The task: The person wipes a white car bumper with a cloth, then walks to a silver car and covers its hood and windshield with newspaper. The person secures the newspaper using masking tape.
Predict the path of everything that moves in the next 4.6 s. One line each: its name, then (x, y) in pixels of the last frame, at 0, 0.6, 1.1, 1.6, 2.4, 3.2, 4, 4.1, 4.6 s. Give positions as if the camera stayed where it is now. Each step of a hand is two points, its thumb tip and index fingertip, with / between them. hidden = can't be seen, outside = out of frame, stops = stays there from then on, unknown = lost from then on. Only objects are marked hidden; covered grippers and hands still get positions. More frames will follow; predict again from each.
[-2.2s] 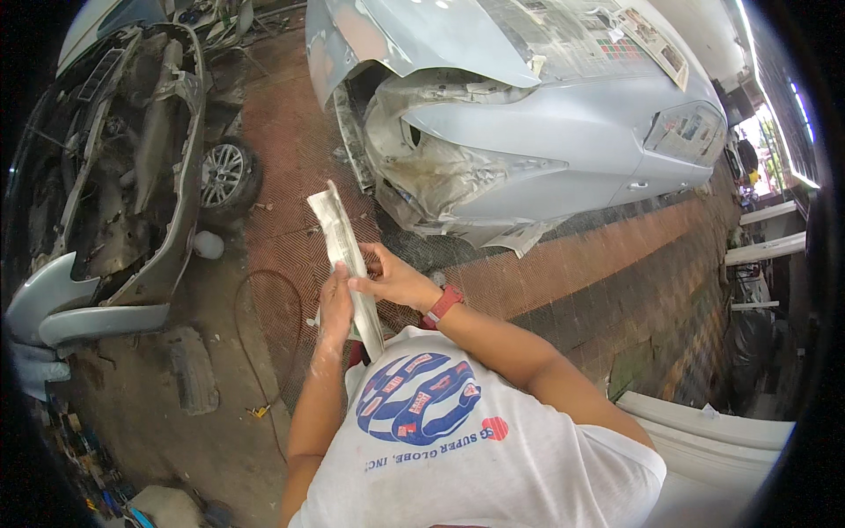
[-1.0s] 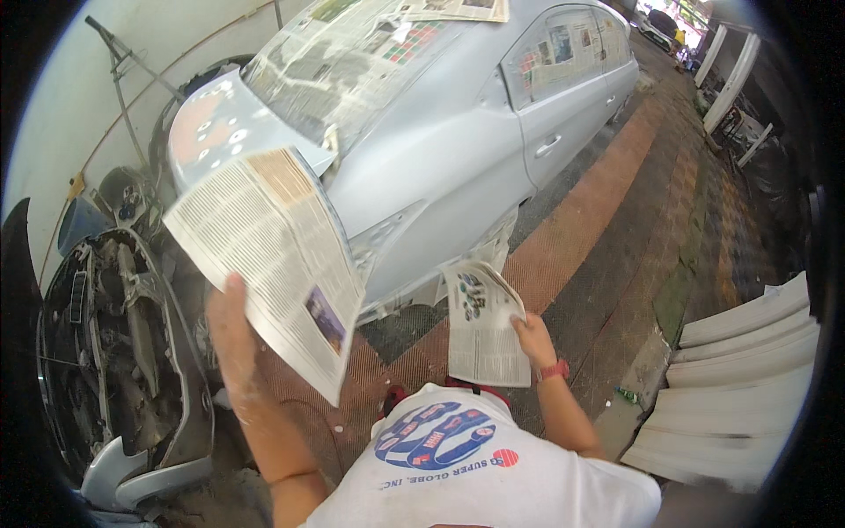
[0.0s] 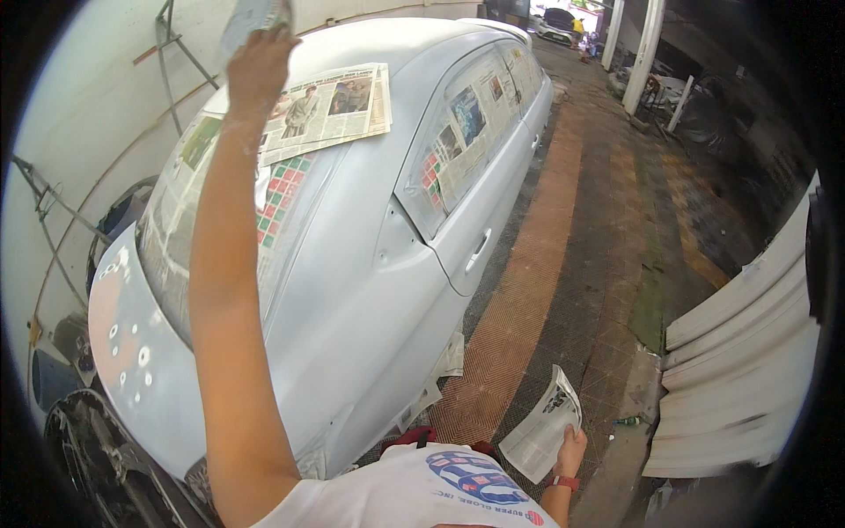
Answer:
BusinessWorld newspaper sheet with orange tables: (255, 20) (346, 96) stops
Banking & Finance newspaper sheet with colorful ads: (544, 425) (540, 388) (503, 387) (529, 418) (494, 430) (493, 414) (472, 433) (447, 433) (373, 395)
left hand: (295, 46)/(293, 40) (430, 210)/(424, 194) (468, 376)/(474, 369) (482, 448)/(460, 422) (518, 438)/(507, 431) (425, 449)/(394, 438) (404, 472)/(403, 457) (353, 494)/(349, 478) (319, 480)/(319, 470)
right hand: (569, 428)/(566, 422) (554, 391)/(554, 389) (521, 404)/(526, 391) (593, 378)/(579, 377) (520, 457)/(519, 438) (536, 411)/(525, 394) (526, 398)/(533, 397) (535, 336)/(544, 341) (370, 229)/(388, 219)

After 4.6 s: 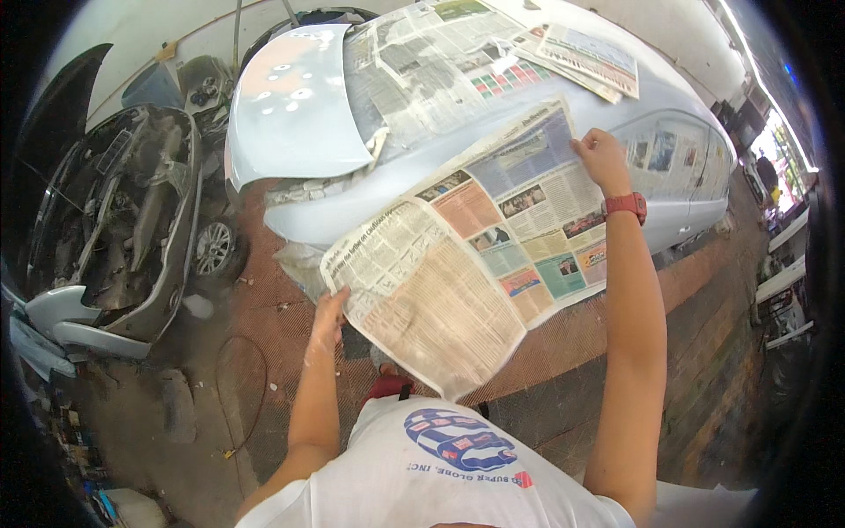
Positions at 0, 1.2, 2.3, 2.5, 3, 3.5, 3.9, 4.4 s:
Banking & Finance newspaper sheet with colorful ads: (469, 251) (427, 207) (369, 234) (360, 223) (367, 217) (367, 213) (385, 223) (422, 244)
left hand: (344, 287)/(349, 283) (346, 291)/(356, 292) (264, 202)/(253, 201) (294, 214)/(280, 203) (344, 213)/(340, 195) (343, 210)/(337, 197) (339, 207)/(331, 190) (416, 255)/(398, 233)
right hand: (571, 142)/(584, 149) (379, 149)/(386, 143) (396, 148)/(400, 145) (387, 147)/(389, 142) (380, 146)/(385, 140) (388, 158)/(385, 143) (390, 154)/(386, 136) (540, 415)/(547, 407)

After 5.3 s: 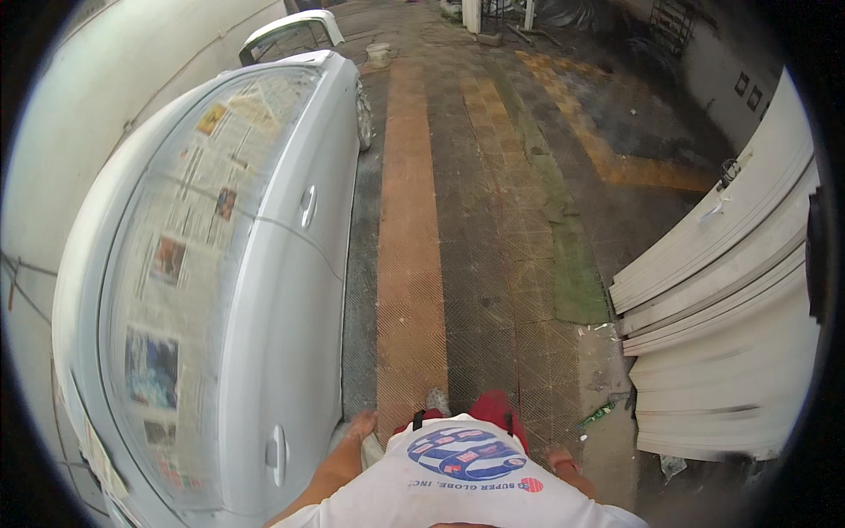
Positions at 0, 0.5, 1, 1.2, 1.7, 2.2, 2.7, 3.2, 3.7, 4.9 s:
roll of masking tape: hidden hidden (270, 62) (270, 62) (270, 62) (265, 66) (283, 52) (372, 71) (418, 93) (472, 307)
left hand: (380, 414)/(374, 412) (413, 276)/(406, 281) (410, 242)/(406, 248) (397, 190)/(394, 201) (333, 71)/(326, 73) (272, 69)/(265, 69) (290, 57)/(287, 56) (379, 72)/(378, 75) (422, 98)/(422, 103) (503, 327)/(507, 328)
right hand: (544, 448)/(551, 450) (550, 323)/(553, 330) (505, 140)/(510, 141) (508, 167)/(513, 169) (485, 119)/(488, 123) (442, 61)/(445, 62) (425, 82)/(427, 85) (376, 84)/(370, 89) (416, 91)/(414, 95) (478, 311)/(477, 317)

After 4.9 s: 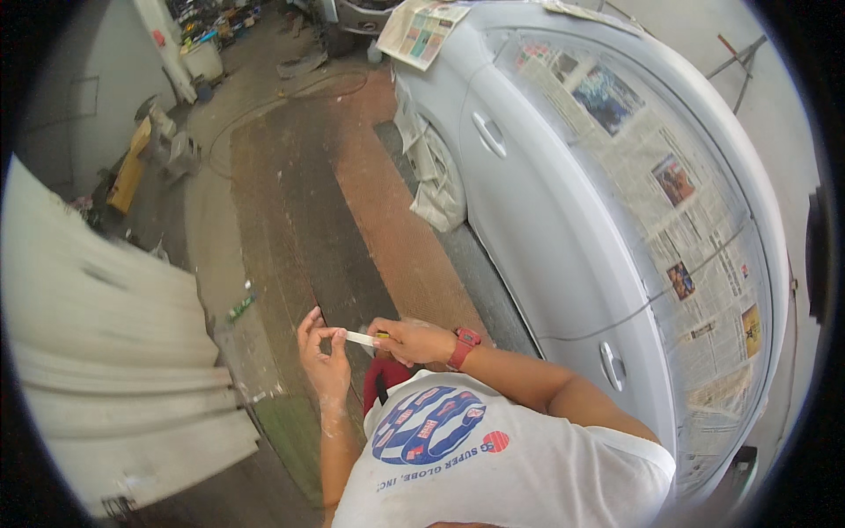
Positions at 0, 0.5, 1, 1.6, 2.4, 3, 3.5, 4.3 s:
Banking & Finance newspaper sheet with colorful ads: (420, 33) (420, 33) (420, 33) (420, 33) (439, 30) stops
roll of masking tape: (383, 341) (341, 163) (396, 51) (453, 2) outside outside outside outside
left hand: (340, 328)/(337, 331) (285, 160)/(285, 163) (353, 59)/(358, 62) (393, 33)/(398, 22) (413, 30)/(421, 25) (422, 13)/(431, 11) outside outside/(488, 2)
right hand: (375, 341)/(375, 337) (328, 184)/(328, 176) (370, 64)/(376, 63) (436, 16)/(439, 15) (503, 6)/(516, 9) (511, 13)/(528, 8) outside (444, 7)/(447, 7)

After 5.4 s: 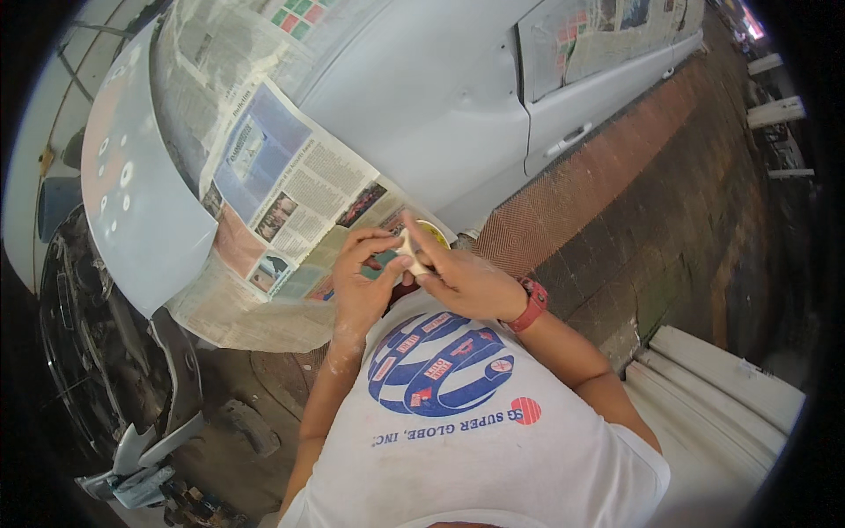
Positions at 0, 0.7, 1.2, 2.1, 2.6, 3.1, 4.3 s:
Banking & Finance newspaper sheet with colorful ads: (277, 224) (277, 224) (290, 246) (285, 233) (288, 243) (297, 231) (230, 294)
roll of masking tape: (425, 244) (463, 259) (498, 228) (484, 215) (505, 213) hidden (279, 361)
left hand: (400, 254)/(395, 246) (410, 293)/(409, 283) (421, 282)/(416, 239) (416, 273)/(412, 232) (337, 345)/(327, 331) (185, 290)/(178, 283) (253, 352)/(249, 349)
right hand: (426, 275)/(416, 212) (432, 289)/(435, 279) (464, 246)/(471, 243) (440, 222)/(452, 222) (457, 206)/(479, 207) (463, 276)/(456, 276) (286, 359)/(282, 337)

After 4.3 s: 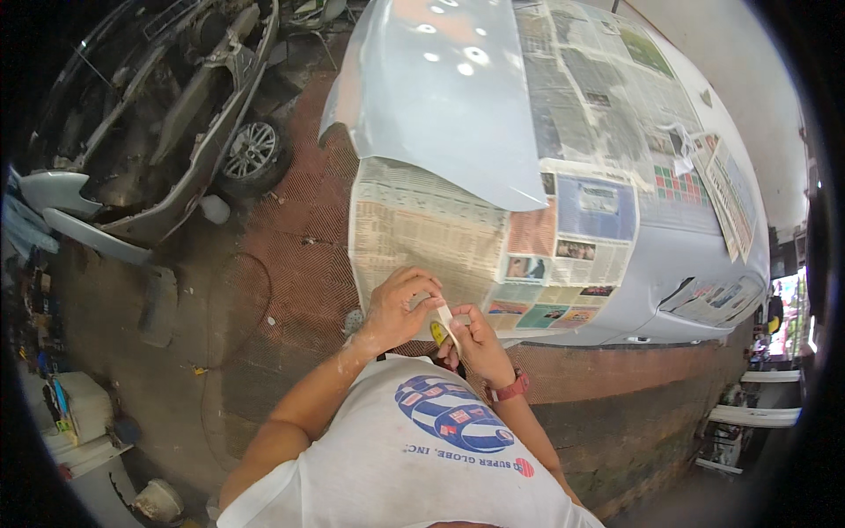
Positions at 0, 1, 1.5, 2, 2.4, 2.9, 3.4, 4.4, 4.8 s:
BusinessWorld newspaper sheet with orange tables: (730, 195) (730, 195) (730, 195) (730, 195) (730, 195) (730, 195) (731, 196) (498, 293) (475, 279)
Banking & Finance newspaper sheet with colorful ads: (495, 248) (477, 260) (491, 254) (504, 245) stops
roll of masking tape: (444, 330) (422, 320) (427, 316) (430, 305) (474, 313) (699, 329) (755, 263) (600, 327) (588, 365)
left hand: (438, 303)/(437, 298) (381, 183)/(370, 181) (388, 172)/(378, 156) (382, 165)/(376, 156) (371, 168)/(366, 163) (322, 214)/(306, 203) (394, 363)/(382, 357) (529, 363)/(523, 336) (370, 322)/(377, 291)
right hand: (446, 333)/(446, 312) (422, 324)/(421, 323) (427, 320)/(427, 318) (421, 310)/(426, 309) (485, 313)/(477, 309) (701, 323)/(707, 317) (741, 254)/(746, 245) (566, 367)/(563, 352) (582, 361)/(565, 351)

